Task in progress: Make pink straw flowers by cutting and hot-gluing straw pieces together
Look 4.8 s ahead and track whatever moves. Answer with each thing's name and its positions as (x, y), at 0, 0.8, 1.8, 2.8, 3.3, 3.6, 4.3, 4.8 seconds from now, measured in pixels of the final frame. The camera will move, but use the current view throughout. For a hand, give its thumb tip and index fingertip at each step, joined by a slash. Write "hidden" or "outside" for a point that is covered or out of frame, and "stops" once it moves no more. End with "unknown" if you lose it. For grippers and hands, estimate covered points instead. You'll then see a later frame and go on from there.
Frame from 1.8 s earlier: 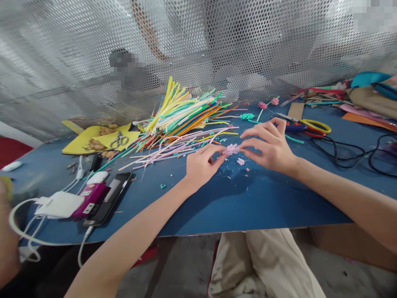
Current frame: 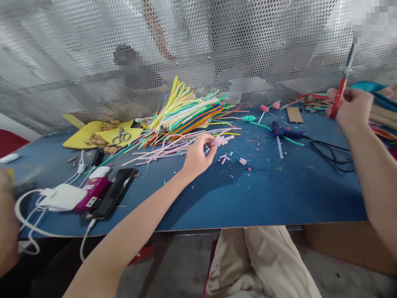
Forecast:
red and yellow handled scissors: (342, 86) (258, 139) (248, 143) (247, 145) (248, 144) (248, 144) (251, 141) (251, 141)
left hand: (218, 145)/(215, 142) (217, 143)/(211, 141) (217, 143)/(212, 138) (220, 145)/(215, 141) (220, 146)/(215, 141) (220, 146)/(215, 141) (219, 146)/(217, 136) (218, 147)/(223, 142)
right hand: (328, 94)/(330, 99) (259, 144)/(268, 133) (250, 149)/(259, 142) (250, 149)/(259, 146) (252, 147)/(259, 146) (252, 146)/(259, 145) (256, 141)/(261, 140) (257, 142)/(260, 140)

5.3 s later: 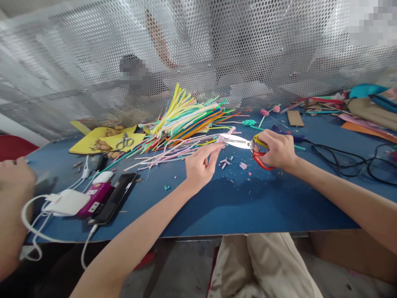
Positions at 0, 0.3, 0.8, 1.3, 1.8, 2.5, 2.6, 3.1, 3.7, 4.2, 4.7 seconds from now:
pink straw flower: (221, 141) (222, 139) (222, 140) (228, 143) (235, 153) (236, 153) (236, 153) (236, 153) (238, 154) (236, 151) (234, 152)
red and yellow handled scissors: (251, 145) (250, 146) (281, 114) (315, 127) (322, 131) stops
left hand: (218, 152)/(223, 146) (217, 150)/(223, 144) (216, 149)/(215, 139) (220, 151)/(220, 145) (228, 158)/(230, 154) (228, 158)/(230, 154) (228, 158)/(230, 154) (228, 158)/(230, 154) (229, 159)/(232, 155) (226, 156)/(229, 152) (228, 158)/(229, 151)
right hand: (257, 146)/(259, 144) (255, 147)/(260, 149) (278, 122)/(290, 120) (305, 120)/(315, 123) (248, 152)/(243, 149) (244, 156)/(242, 152) (244, 154)/(243, 151) (247, 153)/(245, 151) (247, 152)/(247, 152) (252, 149)/(253, 144) (248, 149)/(247, 149)

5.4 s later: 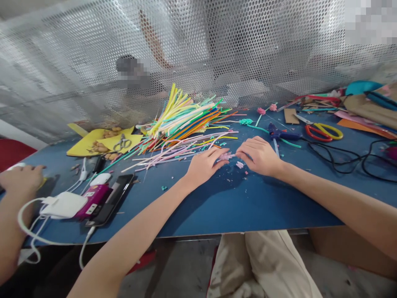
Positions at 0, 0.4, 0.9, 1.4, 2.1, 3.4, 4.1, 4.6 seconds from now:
pink straw flower: (226, 156) (227, 155) (224, 152) (219, 152) (220, 152) (227, 169) (225, 171) (224, 175)
left hand: (228, 163)/(229, 151) (227, 162)/(229, 150) (222, 157)/(224, 146) (219, 159)/(219, 142) (220, 158)/(219, 143) (228, 167)/(230, 153) (225, 163)/(229, 156) (228, 166)/(229, 156)
right hand: (237, 154)/(238, 156) (237, 154)/(239, 157) (241, 166)/(238, 160) (241, 168)/(240, 167) (246, 167)/(241, 165) (239, 165)/(239, 164) (242, 153)/(242, 155) (240, 163)/(234, 157)

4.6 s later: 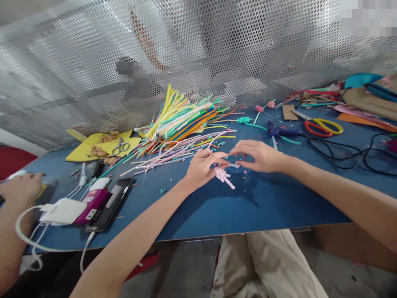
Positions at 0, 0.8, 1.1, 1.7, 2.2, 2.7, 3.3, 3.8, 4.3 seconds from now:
pink straw flower: (223, 175) (222, 179) (221, 176) (223, 176) (224, 177) (216, 165) (211, 162) (213, 164) (214, 165)
dark blue hot glue gun: (278, 130) (278, 130) (278, 130) (278, 130) (278, 130) (280, 129) (280, 107) (253, 146) (252, 146)
short pink straw piece: (233, 165) (232, 164) (230, 162) (229, 160) (229, 163) (221, 154) (216, 150) (218, 151) (220, 151)
left hand: (226, 165)/(227, 156) (229, 168)/(229, 151) (227, 164)/(227, 151) (229, 166)/(229, 152) (229, 167)/(227, 163) (220, 157)/(218, 156) (214, 154)/(211, 155) (216, 155)/(211, 157) (218, 156)/(214, 159)
right hand: (238, 163)/(232, 157) (236, 164)/(233, 164) (247, 139)/(247, 140) (235, 162)/(231, 158) (234, 164)/(233, 164) (284, 133)/(281, 126) (277, 110)/(268, 120) (256, 141)/(250, 163) (252, 144)/(255, 162)

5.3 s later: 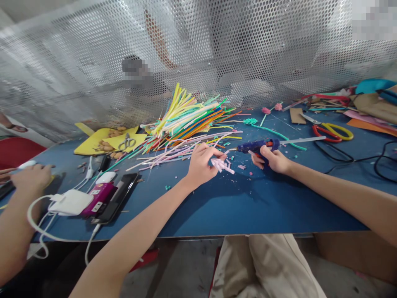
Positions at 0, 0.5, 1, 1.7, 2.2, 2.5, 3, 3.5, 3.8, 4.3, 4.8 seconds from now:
pink straw flower: (221, 166) (220, 169) (221, 168) (232, 179) (231, 179) (228, 164) (225, 151) (231, 156) (229, 153) (231, 155) (233, 155)
dark blue hot glue gun: (260, 148) (261, 142) (273, 137) (277, 137) stops
short pink straw piece: (228, 151) (229, 155) (231, 157) (238, 169) (237, 169) (246, 158) (249, 144) (245, 148) (245, 148) (246, 150) (246, 151)
left hand: (226, 157)/(222, 158) (226, 158)/(223, 161) (225, 159)/(227, 160) (234, 171)/(235, 168) (234, 171)/(234, 167) (230, 162)/(226, 154) (222, 155)/(222, 151) (225, 160)/(229, 152) (223, 156)/(225, 153) (224, 156)/(224, 157) (225, 156)/(224, 158)
right hand: (260, 146)/(264, 163) (259, 139)/(262, 157) (277, 137)/(270, 128) (241, 170)/(234, 157) (239, 172)/(235, 163) (245, 156)/(241, 156) (250, 142)/(250, 143) (250, 148)/(248, 148) (251, 148)/(249, 149) (252, 150)/(251, 151) (252, 151)/(252, 152)

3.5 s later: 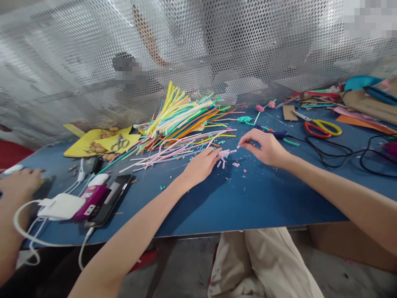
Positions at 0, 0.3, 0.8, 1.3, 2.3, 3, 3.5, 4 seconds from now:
short pink straw piece: (238, 147) (238, 146) (239, 148) (239, 149) (234, 153) stops
left hand: (219, 158)/(223, 150) (217, 154)/(219, 152) (218, 155)/(218, 155) (219, 155)/(218, 157) (221, 156)/(222, 157) stops
right hand: (243, 146)/(240, 146) (244, 146)/(242, 147) (244, 148)/(244, 149) (245, 149)/(244, 150) (239, 155)/(239, 156) stops

